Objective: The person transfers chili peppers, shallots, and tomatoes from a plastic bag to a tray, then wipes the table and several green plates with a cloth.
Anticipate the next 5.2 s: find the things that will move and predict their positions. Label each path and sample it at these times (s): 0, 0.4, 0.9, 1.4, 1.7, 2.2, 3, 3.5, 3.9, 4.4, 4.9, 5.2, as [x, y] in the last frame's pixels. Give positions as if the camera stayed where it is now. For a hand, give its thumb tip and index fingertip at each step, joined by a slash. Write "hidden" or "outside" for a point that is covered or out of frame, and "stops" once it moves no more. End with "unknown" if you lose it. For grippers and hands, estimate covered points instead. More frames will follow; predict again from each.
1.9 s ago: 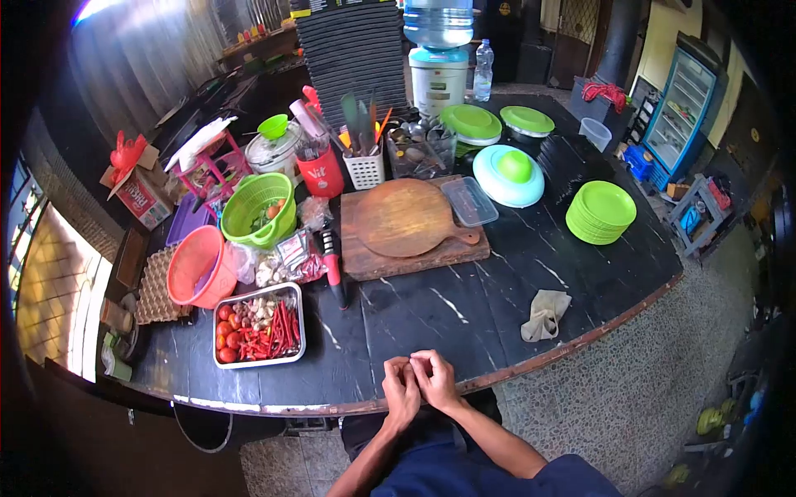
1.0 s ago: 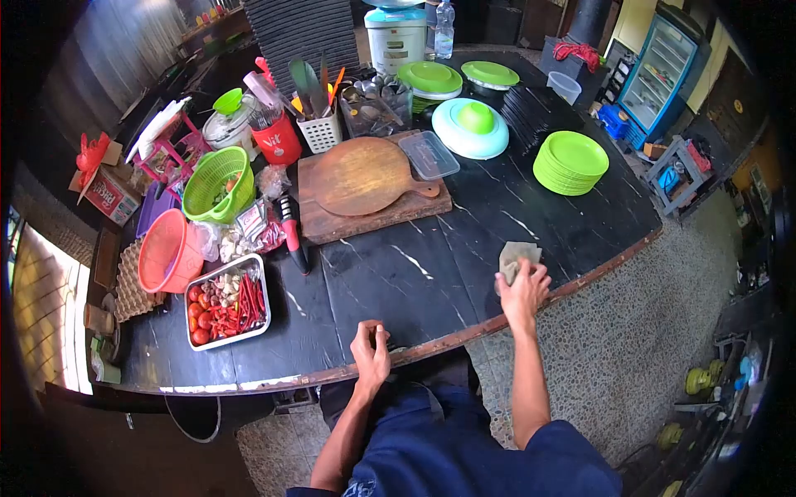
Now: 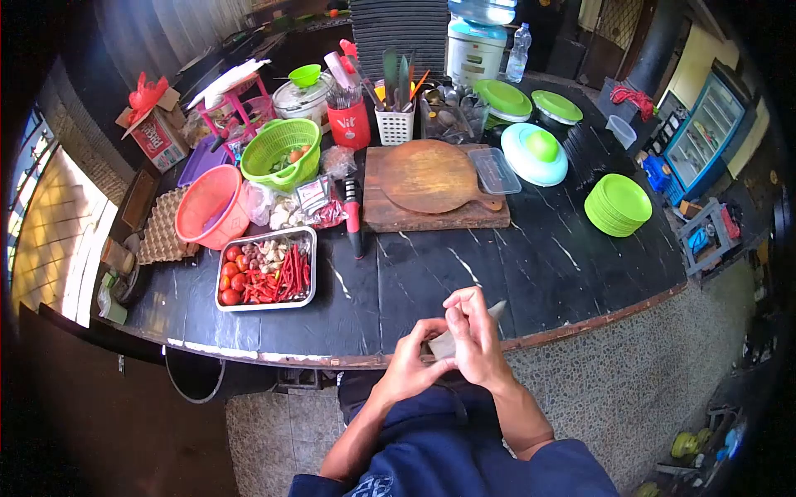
grey cloth: [450, 340] [404, 314] [413, 302] [482, 322] [462, 337] [417, 313] [416, 325] [418, 305] [407, 289] [424, 479] [428, 360] [446, 332]
left hand: [455, 357]/[447, 325] [356, 292]/[348, 291] [348, 284]/[341, 286] [394, 308]/[398, 277] [431, 356]/[441, 312] [350, 294]/[344, 304] [348, 316]/[359, 310] [342, 294]/[335, 280] [320, 280]/[319, 274] [271, 401]/[281, 403] [446, 348]/[435, 316] [432, 309]/[415, 301]
right hand: [446, 311]/[450, 304] [458, 343]/[469, 308] [479, 310]/[506, 291] [479, 307]/[478, 250] [469, 368]/[452, 297] [487, 324]/[489, 283] [481, 296]/[495, 266] [486, 277]/[486, 264] [494, 265]/[499, 258] [582, 432]/[564, 438] [440, 349]/[437, 246] [466, 299]/[440, 256]

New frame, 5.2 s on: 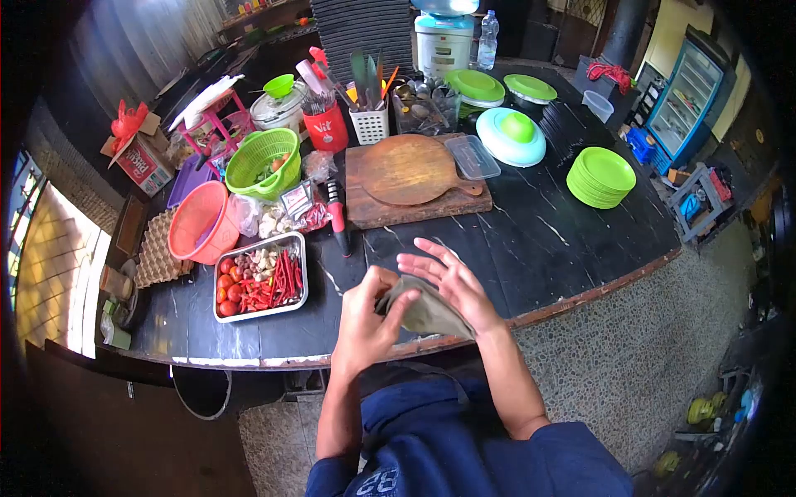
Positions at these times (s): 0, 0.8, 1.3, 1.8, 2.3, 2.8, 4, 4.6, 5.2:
grey cloth: [427, 311] [415, 288] [415, 270] [409, 279] [409, 270] [423, 252] [391, 254] [445, 286] [425, 268]
left hand: [414, 292]/[397, 286] [408, 309]/[398, 276] [391, 280]/[391, 263] [388, 298]/[386, 281] [373, 291]/[369, 276] unknown
right hand: [445, 278]/[419, 241] [424, 305]/[422, 274] [432, 264]/[431, 255] [407, 303]/[402, 269] [403, 288]/[397, 262] [444, 242]/[426, 241] [385, 278]/[376, 249] [469, 301]/[434, 292] [413, 294]/[414, 262]

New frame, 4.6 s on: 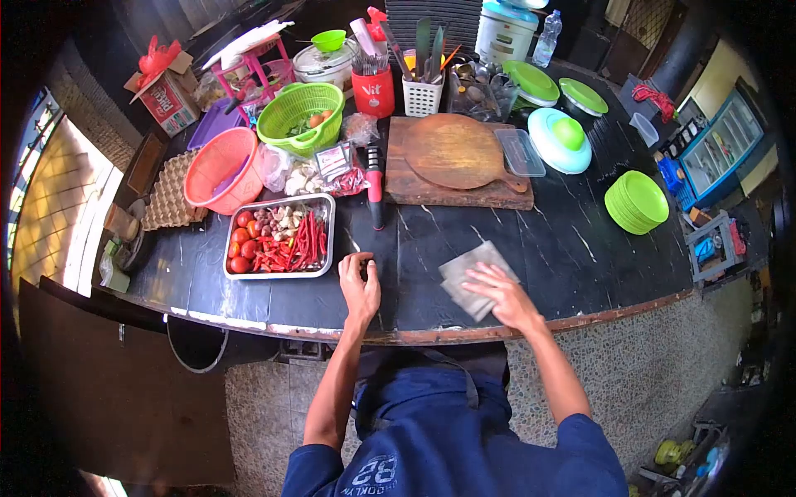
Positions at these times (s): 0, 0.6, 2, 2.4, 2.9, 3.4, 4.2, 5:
grey cloth: [478, 280] [459, 257] [553, 257] [451, 232] [409, 287] [544, 254] [375, 267] [547, 269]
left hand: [370, 262]/[369, 256] [363, 261]/[364, 259] [358, 259]/[366, 261] [356, 259]/[364, 261] [352, 262]/[358, 261] [354, 261]/[359, 262] [358, 277]/[360, 274] [403, 285]/[405, 282]
right hand: [498, 299]/[465, 284] [442, 281]/[450, 249] [539, 268]/[554, 246] [434, 251]/[439, 225] [426, 312]/[401, 300] [555, 281]/[542, 253] [374, 308]/[361, 296] [555, 296]/[542, 271]

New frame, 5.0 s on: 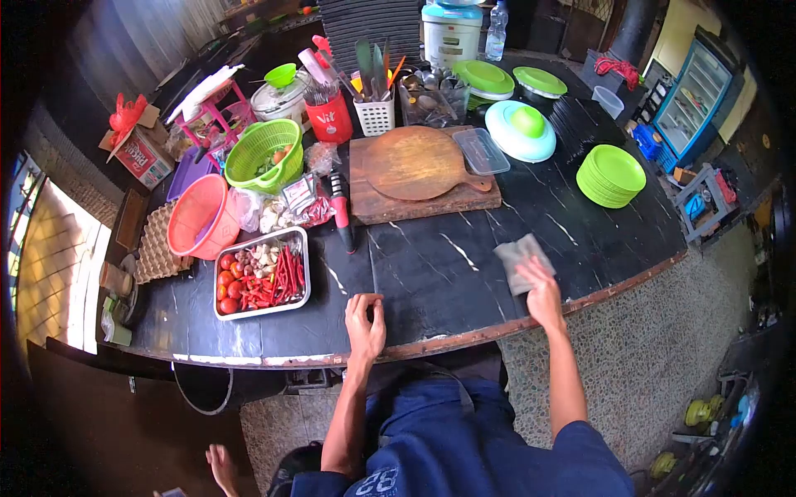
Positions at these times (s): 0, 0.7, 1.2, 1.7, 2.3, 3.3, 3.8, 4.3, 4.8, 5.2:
grey cloth: [524, 262] [402, 243] [457, 298] [454, 307] stops
stack of green oval plates: [611, 178] [611, 178] [611, 178] [611, 178] [615, 176] [591, 206] [575, 218] stops
green oval plate: [618, 168] [618, 168] [618, 168] [618, 168] [618, 168] [586, 202] [564, 216] [559, 216] [565, 200] [549, 218]
left hand: [378, 303]/[380, 300] [370, 299]/[370, 293] [460, 321]/[459, 294] [518, 270]/[516, 248] [599, 164]/[576, 165] [552, 192]/[546, 195] [544, 218]/[516, 211] [535, 178]/[518, 169] [536, 189]/[527, 167] [494, 185]/[483, 171]
right hand: [537, 288]/[519, 266] [399, 278]/[385, 262] [463, 322]/[450, 310] [632, 187]/[634, 196] [630, 177]/[626, 185] [603, 217]/[608, 230] [604, 221]/[596, 220] [563, 251]/[579, 262] [579, 235]/[595, 226] [601, 216]/[596, 207]

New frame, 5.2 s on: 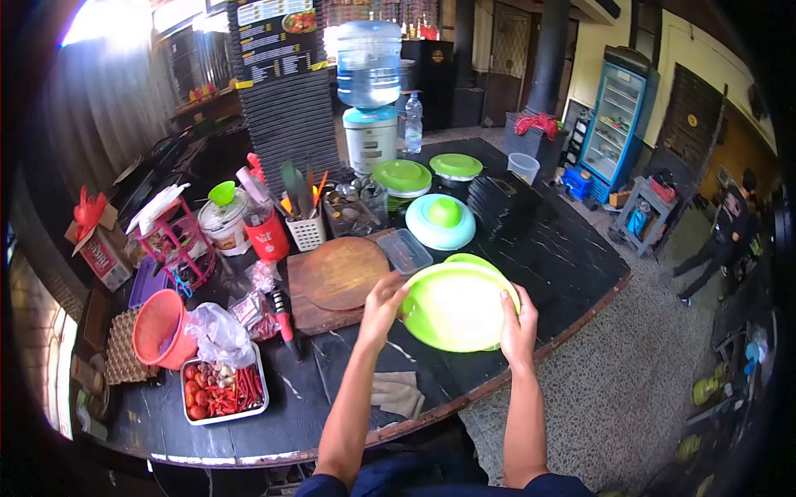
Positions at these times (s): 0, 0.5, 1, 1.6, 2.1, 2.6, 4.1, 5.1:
grey cloth: [394, 393] [394, 393] [394, 393] [394, 393] [394, 393] [394, 393] [340, 370] [362, 340]
green oval plate: [459, 307] [333, 371] [419, 337] [480, 294] [481, 286] [393, 357] [348, 378] [342, 382]
left hand: [407, 289]/[398, 277] [305, 398]/[310, 390] [375, 319]/[376, 315] [447, 272]/[436, 268] [437, 266]/[432, 265] [346, 354]/[345, 348] [315, 399]/[312, 380] [295, 400]/[307, 383]
right hand: [505, 293]/[502, 285] [395, 369]/[393, 356] [466, 352]/[472, 349] [504, 323]/[520, 320] [522, 306]/[530, 299] [440, 329]/[443, 326] [351, 393]/[337, 361] [367, 360]/[358, 338]

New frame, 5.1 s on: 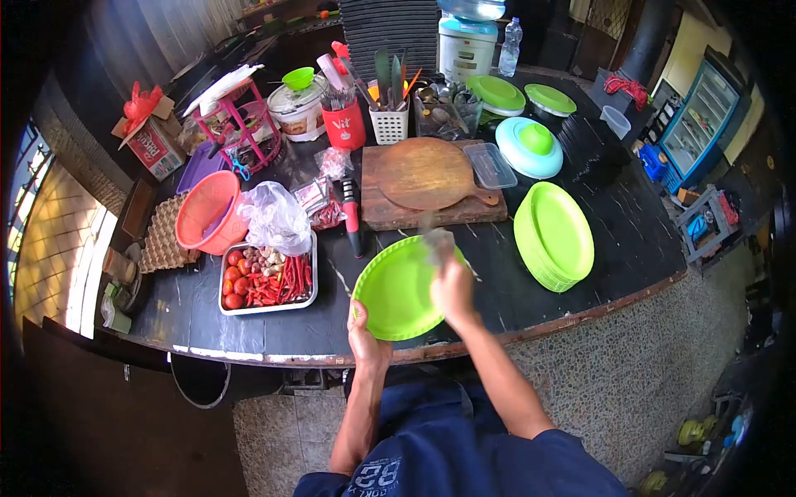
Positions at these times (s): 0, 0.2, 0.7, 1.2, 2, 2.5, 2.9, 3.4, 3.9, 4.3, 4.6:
grey cloth: [438, 245] [378, 291] [430, 303] [390, 334] [445, 331] [605, 244] [595, 260] [586, 276] [514, 294] [477, 264] [473, 212]
stack of green oval plates: [553, 236] [553, 236] [553, 236] [553, 236] [553, 236] [553, 236] [554, 237] [550, 241] [467, 257] [419, 259] [417, 247]
green oval plate: [405, 287] [401, 284] [383, 293] [410, 302] [451, 291] [392, 291] [377, 298] stops
left hand: [353, 298]/[369, 281] [349, 299]/[361, 280] [319, 294]/[339, 284] [352, 292]/[365, 278] [399, 309]/[404, 284] [366, 321]/[358, 301] [361, 304]/[349, 290] [541, 246]/[510, 225] [452, 276]/[429, 255] [422, 285]/[393, 280] [431, 267]/[401, 276]
right hand: [440, 267]/[437, 241] [394, 320]/[376, 290] [446, 306]/[424, 299] [409, 352]/[383, 333] [460, 320]/[460, 312] [608, 224]/[601, 228] [577, 232]/[569, 237] [572, 251]/[565, 254] [497, 260]/[491, 261] [446, 245]/[442, 244] [455, 196]/[466, 193]

